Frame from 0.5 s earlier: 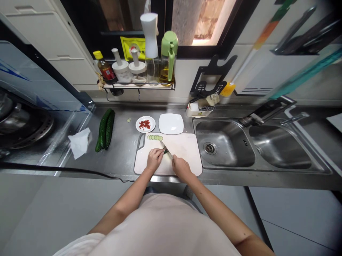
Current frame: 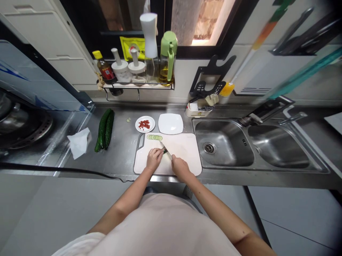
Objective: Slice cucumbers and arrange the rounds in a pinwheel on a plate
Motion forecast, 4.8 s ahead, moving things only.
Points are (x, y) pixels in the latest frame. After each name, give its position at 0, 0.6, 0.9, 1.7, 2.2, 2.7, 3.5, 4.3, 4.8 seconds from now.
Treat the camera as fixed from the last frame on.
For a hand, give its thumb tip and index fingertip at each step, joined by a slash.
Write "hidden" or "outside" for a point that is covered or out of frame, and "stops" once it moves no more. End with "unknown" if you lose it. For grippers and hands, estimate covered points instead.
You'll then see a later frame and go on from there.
right hand: (174, 161)/(173, 160) (178, 167)/(176, 165) (177, 165)/(174, 163) (176, 163)/(173, 161) (177, 164)/(173, 162) (176, 162)/(172, 160) (176, 163)/(172, 161) (175, 162)/(172, 160) (174, 160)/(171, 159)

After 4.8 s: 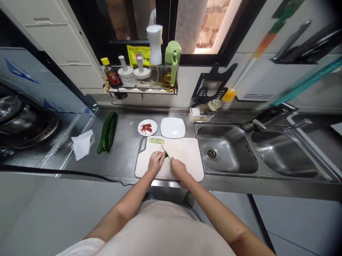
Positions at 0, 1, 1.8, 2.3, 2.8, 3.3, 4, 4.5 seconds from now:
black-handled kitchen knife: (168, 156) (168, 156) (170, 160) (168, 157) (171, 162) (173, 165) (176, 163) (177, 161)
right hand: (175, 165)/(171, 163) (174, 164)/(171, 162) (178, 170)/(174, 167) (174, 164)/(171, 162) (179, 172)/(175, 169) (181, 176)/(178, 173) (184, 171)/(181, 170) (186, 167)/(181, 160)

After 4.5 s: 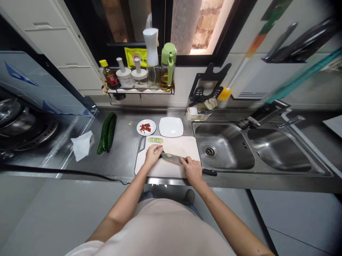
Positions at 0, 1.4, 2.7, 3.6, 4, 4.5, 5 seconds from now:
black-handled kitchen knife: (176, 159) (184, 155) (176, 156) (171, 157) stops
round cucumber slice: (169, 155) (162, 141) stops
left hand: (162, 149)/(163, 146) (161, 142)/(162, 140) (165, 156)/(165, 152) stops
right hand: (185, 164)/(180, 158) (186, 162)/(185, 161) (179, 162)/(178, 163) (176, 165)/(175, 163) (175, 165)/(174, 164) (176, 166)/(175, 165) (178, 170)/(176, 167)

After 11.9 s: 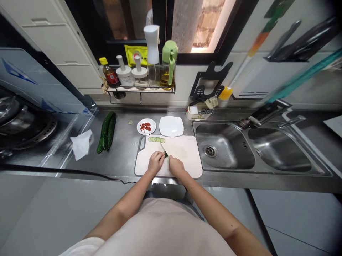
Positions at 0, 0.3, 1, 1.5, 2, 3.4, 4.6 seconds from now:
black-handled kitchen knife: (167, 154) (169, 157) (167, 155) (170, 158) (173, 164) (180, 159) (185, 158)
round cucumber slice: hidden hidden hidden hidden hidden (173, 154) (165, 141)
left hand: (164, 156)/(166, 154) (164, 156)/(166, 154) (164, 156)/(166, 154) (163, 155)/(166, 153) (163, 155)/(165, 153) (173, 152)/(172, 149) (163, 140)/(165, 139)
right hand: (173, 163)/(170, 160) (176, 166)/(172, 164) (174, 164)/(171, 161) (176, 167)/(173, 164) (180, 173)/(178, 171) (185, 163)/(180, 156) (192, 164)/(188, 158)

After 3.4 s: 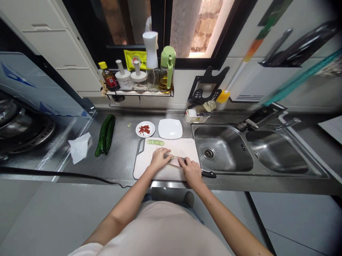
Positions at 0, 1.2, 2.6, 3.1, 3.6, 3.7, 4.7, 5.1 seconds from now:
short cucumber piece: (164, 156) (164, 156) (161, 157) (136, 145) stops
round cucumber slice: (172, 157) (164, 143) (165, 143) (165, 143) (165, 143) (165, 143) (165, 144) (163, 149)
left hand: (171, 155)/(171, 152) (161, 143)/(163, 141) (164, 159)/(163, 152) (140, 145)/(135, 141) (139, 144)/(134, 139) (139, 144)/(134, 139) (163, 144)/(165, 142) (162, 147)/(165, 147)
right hand: (184, 166)/(179, 159) (190, 167)/(187, 161) stops

